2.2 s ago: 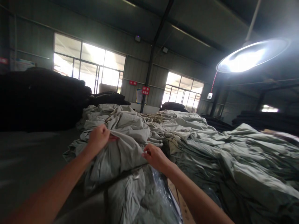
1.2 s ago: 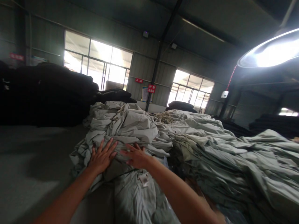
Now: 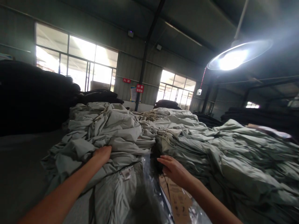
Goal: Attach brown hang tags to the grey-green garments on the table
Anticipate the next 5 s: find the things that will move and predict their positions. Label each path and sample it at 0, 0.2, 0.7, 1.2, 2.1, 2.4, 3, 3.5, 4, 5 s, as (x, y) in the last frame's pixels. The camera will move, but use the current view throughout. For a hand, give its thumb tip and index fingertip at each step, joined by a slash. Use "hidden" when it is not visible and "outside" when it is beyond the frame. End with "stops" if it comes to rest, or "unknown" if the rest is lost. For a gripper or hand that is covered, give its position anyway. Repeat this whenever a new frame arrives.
brown hang tag with white label: (178, 198) (178, 200) (178, 200) (174, 188) (142, 181) (148, 187) (145, 193) (140, 196) (140, 194) (134, 197)
left hand: (107, 151)/(110, 152) (111, 149)/(114, 149) (138, 169)/(143, 170) (150, 174)/(149, 174) (128, 168)/(124, 175) (121, 169)/(125, 166) (121, 171)/(124, 168) (116, 164)/(124, 161) (116, 160)/(120, 162) (116, 156)/(122, 154)
right hand: (166, 170)/(157, 161) (173, 175)/(170, 171) (173, 184)/(173, 176) (169, 165)/(171, 163) (143, 156)/(141, 154) (136, 159)/(138, 163) (135, 166)/(135, 168) (132, 175)/(123, 162) (136, 171)/(131, 168) (127, 178)/(123, 177)

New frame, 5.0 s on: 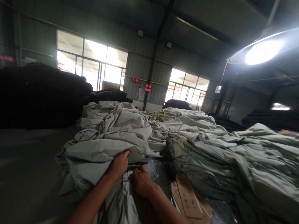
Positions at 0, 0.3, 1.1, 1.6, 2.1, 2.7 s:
brown hang tag with white label: (144, 207) (150, 200) (148, 200) (141, 199) (140, 198) (138, 187)
left hand: (125, 158)/(131, 157) (132, 169)/(136, 170) (132, 165)/(134, 167) (133, 169)/(138, 171) (133, 168)/(135, 170) (136, 161)/(140, 159)
right hand: (136, 183)/(132, 181) (145, 172)/(141, 171) (143, 167)/(143, 171) (138, 170)/(136, 171) unknown

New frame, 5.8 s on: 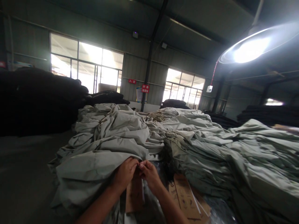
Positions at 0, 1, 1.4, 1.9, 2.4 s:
left hand: (136, 163)/(140, 167) (135, 165)/(136, 166) (135, 166)/(135, 166) (135, 166)/(137, 169) (130, 165)/(131, 166)

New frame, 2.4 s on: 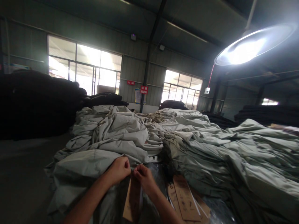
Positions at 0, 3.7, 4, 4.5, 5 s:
grey-green garment: (111, 208) (124, 213) (98, 173) (86, 157) (97, 166)
left hand: (128, 168)/(129, 168) (122, 172)/(122, 169) (83, 142)/(84, 143) (121, 153)/(128, 144) (111, 156)/(113, 151)
right hand: (132, 171)/(135, 173) (152, 168)/(147, 166) (135, 182)/(127, 166) unknown

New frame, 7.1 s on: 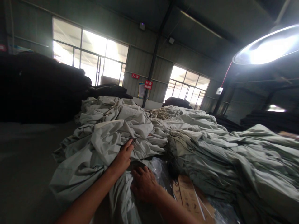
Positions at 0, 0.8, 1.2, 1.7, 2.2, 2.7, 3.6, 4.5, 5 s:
grey-green garment: (96, 156) (96, 157) (95, 159) (96, 162) (97, 162) (97, 162) (97, 162) hidden hidden
brown hang tag with white label: (189, 197) (189, 197) (189, 197) (187, 204) (191, 202) (193, 188) (146, 185) (158, 203) (158, 197)
left hand: (125, 158)/(136, 146) (125, 159)/(135, 148) (132, 178)/(137, 168) (140, 165)/(140, 163) (168, 182)/(170, 179) (189, 195)/(187, 183) (148, 171)/(147, 179) unknown

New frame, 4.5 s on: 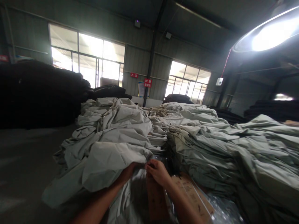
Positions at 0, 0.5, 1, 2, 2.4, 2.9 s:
brown hang tag with white label: (156, 198) (155, 192) (155, 196) (157, 187) (155, 194) (143, 188)
right hand: (147, 167)/(146, 170) (148, 154)/(147, 158) (149, 158)/(148, 161) (147, 156)/(148, 161) (145, 160)/(146, 164) (138, 161)/(136, 165)

